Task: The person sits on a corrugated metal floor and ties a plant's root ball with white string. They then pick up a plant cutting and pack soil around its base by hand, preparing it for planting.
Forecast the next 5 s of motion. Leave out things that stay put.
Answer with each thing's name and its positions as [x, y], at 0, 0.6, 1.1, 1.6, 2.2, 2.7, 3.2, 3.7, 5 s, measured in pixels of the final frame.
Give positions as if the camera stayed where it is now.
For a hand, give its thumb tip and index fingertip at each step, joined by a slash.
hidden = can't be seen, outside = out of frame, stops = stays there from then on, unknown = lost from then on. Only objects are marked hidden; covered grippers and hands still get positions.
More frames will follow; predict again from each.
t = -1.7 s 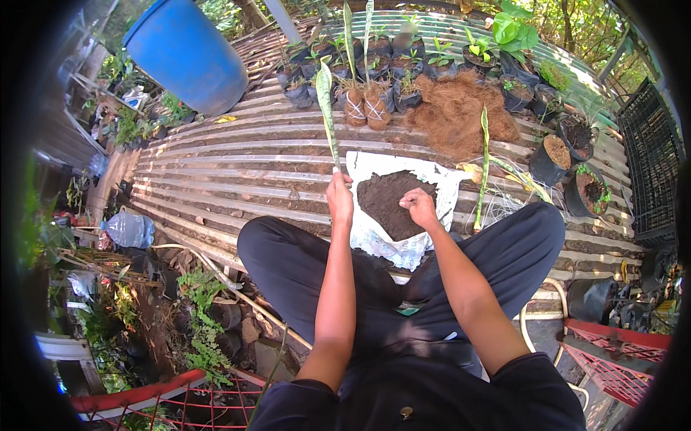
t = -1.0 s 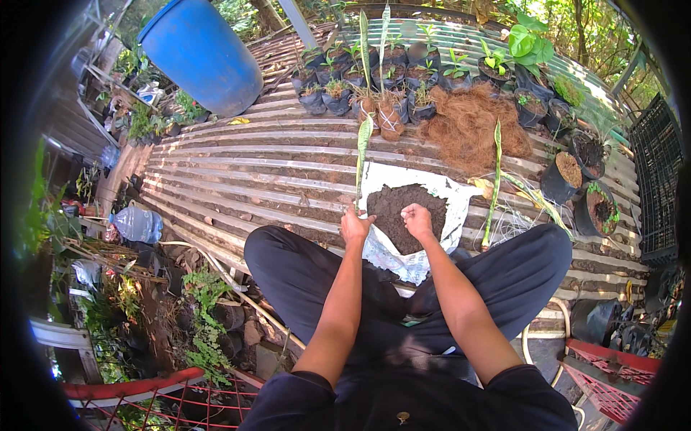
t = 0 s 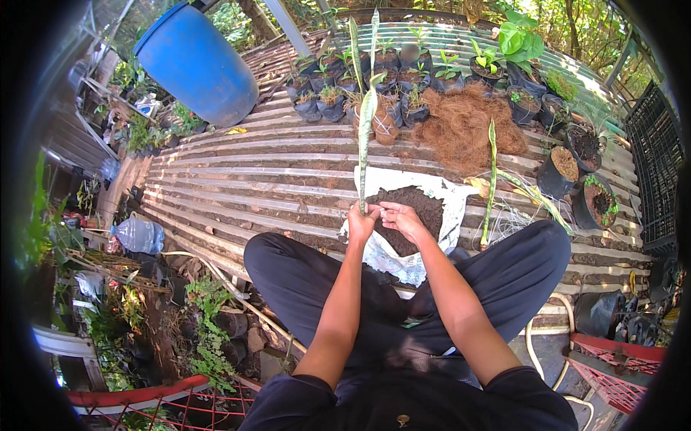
variegated snake plant leaf cutting: [364, 145] [358, 162] [383, 163] [378, 152] [380, 146] [368, 144] [356, 147] stops
left hand: [380, 211]/[369, 211] [372, 220]/[362, 212] [381, 227]/[374, 220] [385, 220]/[377, 217] [386, 210]/[379, 212] [375, 203]/[373, 206] stops
right hand: [383, 213]/[380, 208] [398, 208]/[397, 210] [401, 212]/[399, 213] [390, 214]/[389, 215] [421, 197]/[419, 196] [453, 150]/[451, 139] [407, 200]/[411, 195] [405, 199]/[407, 199] [428, 209]/[425, 202]

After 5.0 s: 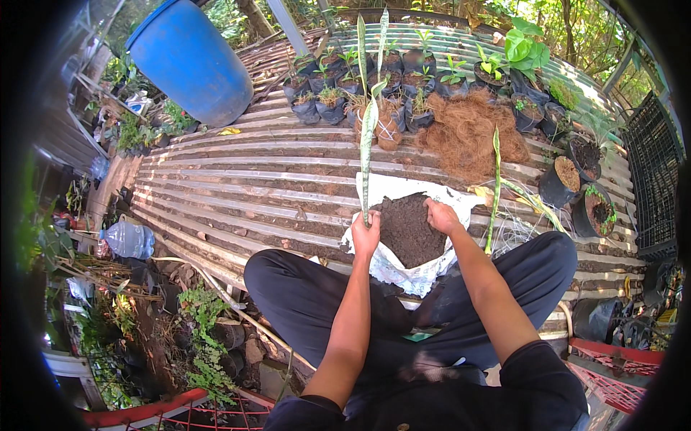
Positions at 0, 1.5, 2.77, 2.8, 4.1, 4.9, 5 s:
variegated snake plant leaf cutting: [366, 154] [381, 153] [371, 156] [371, 156] [372, 153] [365, 152] [366, 150]
right hand: [431, 217]/[428, 210] [461, 175]/[459, 175] [401, 224]/[401, 221] [402, 222]/[401, 219] [399, 204]/[399, 202] [412, 204]/[404, 201] [419, 196]/[413, 194]

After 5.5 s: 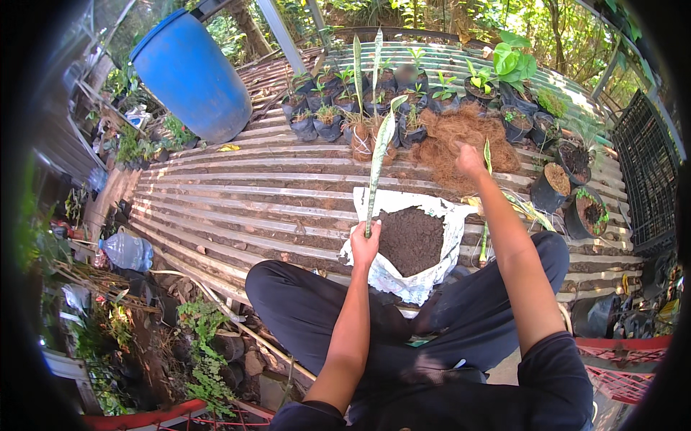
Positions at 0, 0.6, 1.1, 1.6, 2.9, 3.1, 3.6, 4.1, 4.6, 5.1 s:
variegated snake plant leaf cutting: [377, 165] [383, 168] [376, 168] [372, 169] [368, 158] [366, 157] [360, 152] [334, 140] [323, 124] [322, 76]
left hand: [378, 223]/[375, 228] [380, 224]/[377, 229] [375, 224]/[373, 229] [374, 225]/[372, 228] [372, 219]/[371, 220] [371, 218]/[371, 219] [354, 217]/[371, 220] [360, 203]/[369, 196] [361, 183]/[367, 169] [351, 129]/[359, 119]
right hand: [460, 158]/[455, 150] [433, 218]/[428, 213] [400, 270]/[407, 231] [405, 261]/[407, 230] [412, 249]/[409, 241] [405, 245]/[408, 236] [405, 259]/[404, 252] [401, 233]/[404, 229] [399, 227]/[396, 224] [402, 225]/[402, 227]

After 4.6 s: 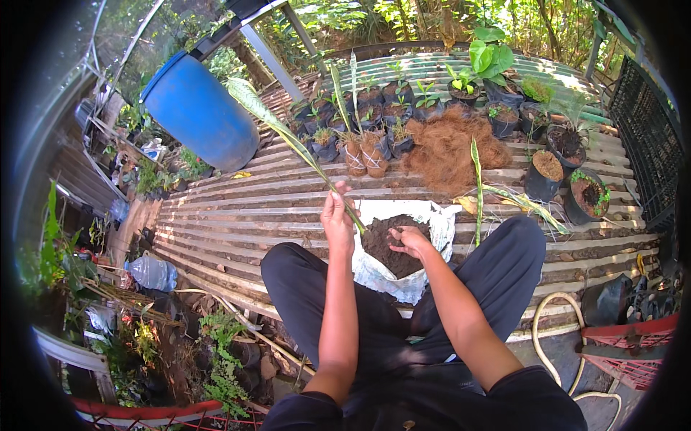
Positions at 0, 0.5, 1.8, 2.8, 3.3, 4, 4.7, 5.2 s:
variegated snake plant leaf cutting: [299, 149] [292, 110] [341, 137] [374, 133] [370, 134] [357, 141] [360, 153] [385, 133]
left hand: [336, 193]/[342, 182] [320, 150]/[328, 140] [369, 199]/[371, 192] [385, 202]/[385, 197] [381, 201]/[386, 195] [379, 199]/[384, 193] [389, 195]/[397, 188] [396, 202]/[402, 196]
right hand: [391, 232]/[390, 230] [391, 230]/[393, 232] [404, 207]/[398, 214] [411, 202]/[407, 220] [406, 205]/[397, 210] [409, 206]/[402, 207] [417, 194]/[399, 206] [422, 192]/[400, 207]

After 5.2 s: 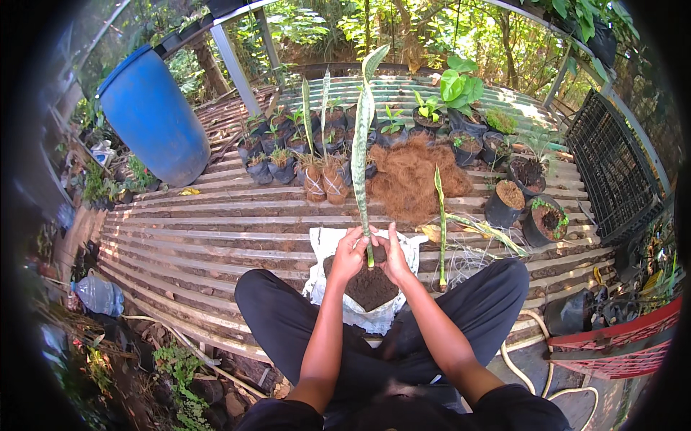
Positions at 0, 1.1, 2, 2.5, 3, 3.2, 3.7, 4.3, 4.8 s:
variegated snake plant leaf cutting: [358, 162] [359, 151] [336, 155] [339, 164] [357, 158] [348, 159] [343, 152] [329, 152] [309, 152]
left hand: [368, 235]/[373, 229] [383, 240]/[377, 229] [369, 234]/[365, 224] [367, 236]/[369, 227] [374, 235]/[375, 226] [369, 232]/[371, 222] [361, 229]/[360, 225] [335, 226]/[348, 230] [312, 222]/[332, 226]
right hand: [395, 225]/[368, 238] [393, 228]/[385, 247] [380, 231]/[372, 245] [384, 226]/[368, 250] [389, 223]/[373, 236] [386, 224]/[370, 227] [382, 229]/[361, 231] [386, 246]/[384, 253] [347, 281]/[361, 256]

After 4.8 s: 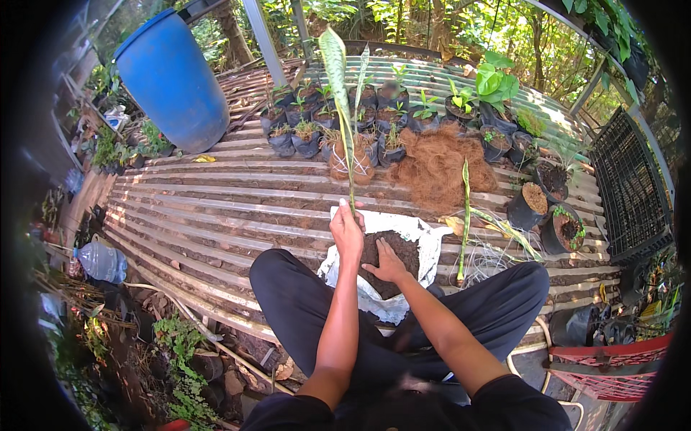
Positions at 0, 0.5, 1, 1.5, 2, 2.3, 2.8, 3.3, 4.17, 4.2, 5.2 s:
variegated snake plant leaf cutting: [345, 127] [341, 136] [336, 133] [332, 133] [338, 130] [332, 133] [330, 135] [332, 136] [349, 142] [352, 142] [379, 137]
left hand: [341, 202]/[361, 207] [339, 202]/[359, 207] [335, 204]/[355, 208] [335, 204]/[355, 208] [338, 204]/[358, 208] [336, 203]/[355, 207] [335, 204]/[353, 207] [335, 204]/[355, 207] [350, 210]/[367, 214] [353, 210]/[369, 214] [377, 212]/[389, 212]
right hand: [364, 265]/[380, 241] [363, 268]/[378, 249] [369, 272]/[381, 252] [364, 270]/[381, 250] [364, 269]/[379, 249] [363, 270]/[379, 252] [369, 271]/[380, 261] [375, 276]/[380, 268] [391, 251]/[391, 256] [393, 247]/[392, 254] [408, 218]/[404, 237]

